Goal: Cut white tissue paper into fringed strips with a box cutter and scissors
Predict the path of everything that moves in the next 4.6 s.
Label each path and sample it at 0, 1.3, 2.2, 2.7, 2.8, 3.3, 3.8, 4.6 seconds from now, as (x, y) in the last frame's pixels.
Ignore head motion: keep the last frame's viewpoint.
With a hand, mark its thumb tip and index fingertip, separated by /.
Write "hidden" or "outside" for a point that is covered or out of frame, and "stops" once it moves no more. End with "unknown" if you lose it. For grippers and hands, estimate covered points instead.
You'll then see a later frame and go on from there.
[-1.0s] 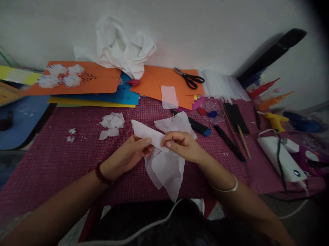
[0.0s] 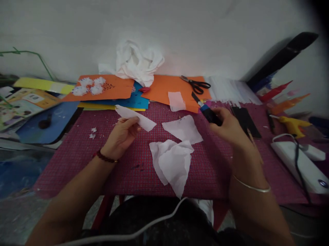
white tissue paper strip: (136, 118) (136, 117) (143, 126) (143, 126) (144, 126) (143, 128) stops
blue and black box cutter: (210, 115) (181, 133) (178, 136) stops
left hand: (139, 119)/(135, 116) (139, 115)/(136, 116) (150, 126)/(148, 126) (151, 127)/(147, 121) (153, 128)/(150, 118) (157, 134)/(150, 138) (158, 134)/(154, 135) (157, 133)/(152, 136)
right hand: (208, 124)/(206, 113) (185, 141)/(179, 132) (182, 143)/(175, 134) (181, 144)/(174, 135) stops

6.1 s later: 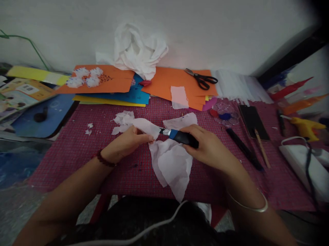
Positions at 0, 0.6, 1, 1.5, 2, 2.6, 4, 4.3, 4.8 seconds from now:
white tissue paper strip: (144, 126) (142, 124) (144, 126) (142, 127) (141, 123) (138, 121) (143, 127) (144, 128) (150, 129)
left hand: (156, 138)/(153, 134) (149, 129)/(152, 132) (152, 132)/(148, 140) (149, 137)/(148, 149) (146, 121)/(150, 127) (147, 127)/(153, 120) (155, 131)/(153, 139) (155, 135)/(154, 136) (153, 128)/(159, 137)

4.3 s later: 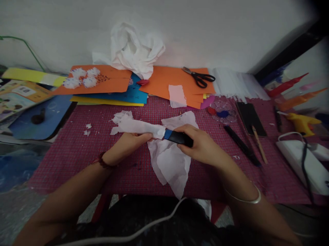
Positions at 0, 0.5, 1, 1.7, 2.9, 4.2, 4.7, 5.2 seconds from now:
white tissue paper strip: (142, 127) (149, 128) (148, 126) (148, 127) (157, 126) (153, 128) (159, 133) (158, 135)
blue and black box cutter: (176, 137) (177, 135) (176, 136) (178, 136) stops
left hand: (153, 134)/(153, 135) (151, 127)/(157, 136) (158, 132)/(155, 135) (155, 133)/(151, 139) (157, 130)/(156, 133) (153, 129)/(150, 136) (158, 135)/(154, 143) (158, 138)/(155, 146)

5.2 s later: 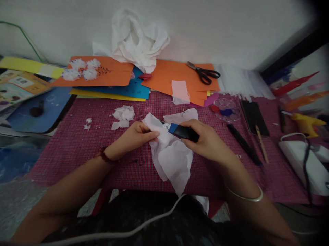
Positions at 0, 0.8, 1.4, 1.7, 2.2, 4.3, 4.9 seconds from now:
blue and black box cutter: (182, 131) (182, 131) (179, 131) (177, 133) (183, 131) (210, 114) (203, 114)
rectangular white tissue paper piece: (180, 92) (180, 92) (180, 92) (180, 92) (180, 92) hidden (190, 92)
left hand: (160, 135)/(157, 142) (157, 125)/(157, 124) (158, 128)/(156, 126) (159, 130)/(157, 129) (155, 133)/(156, 130) unknown
right hand: (184, 139)/(178, 129) (184, 138)/(177, 128) (182, 137)/(175, 128) (180, 139)/(173, 129) (186, 138)/(179, 127) (209, 121)/(207, 113) (199, 109)/(197, 101)

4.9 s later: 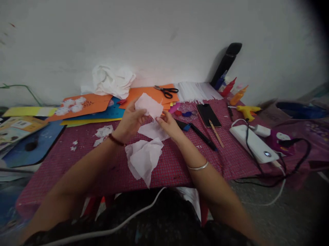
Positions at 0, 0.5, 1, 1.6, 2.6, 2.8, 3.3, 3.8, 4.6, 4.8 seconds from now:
blue and black box cutter: (181, 125) (181, 125) (181, 125) (181, 125) (181, 125) (181, 125) (181, 125) (181, 125) (181, 125) (173, 121)
rectangular white tissue paper piece: (150, 107) (133, 129) (134, 131) (131, 131) (133, 130) (133, 131) (135, 130) (134, 130) (121, 131) (109, 126)
left hand: (150, 110)/(146, 98) (132, 129)/(131, 126) (131, 132)/(130, 131) (121, 126)/(124, 134) (126, 133)/(124, 133) (121, 128)/(123, 134) (129, 132)/(127, 124) (127, 130)/(124, 123) (132, 132)/(129, 132) (124, 128)/(118, 128)
right hand: (154, 117)/(157, 112) (142, 128)/(147, 129) (145, 130)/(148, 130) (151, 129)/(152, 132) (150, 127)/(153, 130) (153, 129)/(153, 130) (158, 132)/(152, 131) (150, 130)/(154, 128) (161, 126)/(159, 121) (174, 125)/(173, 119)

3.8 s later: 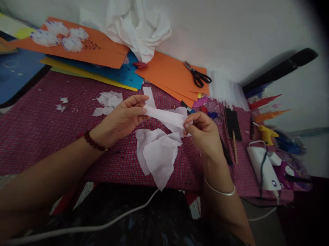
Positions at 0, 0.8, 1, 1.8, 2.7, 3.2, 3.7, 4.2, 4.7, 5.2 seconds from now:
blue and black box cutter: (191, 111) (191, 111) (196, 117) (179, 121) (178, 121) stops
rectangular white tissue paper piece: (167, 118) (147, 113) (133, 100) (132, 97) (136, 100) (138, 105) (139, 104) (137, 100) (135, 96) (135, 98)
left hand: (149, 111)/(148, 100) (152, 116)/(151, 115) (142, 106)/(137, 104) (133, 96)/(129, 96) (140, 101)/(135, 100) (145, 109)/(141, 108) (143, 106)/(139, 106) (144, 103)/(139, 106) (142, 103)/(136, 102) (141, 103)/(133, 103)
right hand: (181, 124)/(186, 123) (189, 120)/(188, 113) (195, 121)/(195, 114) (181, 128)/(177, 118) (181, 127)/(176, 117) stops

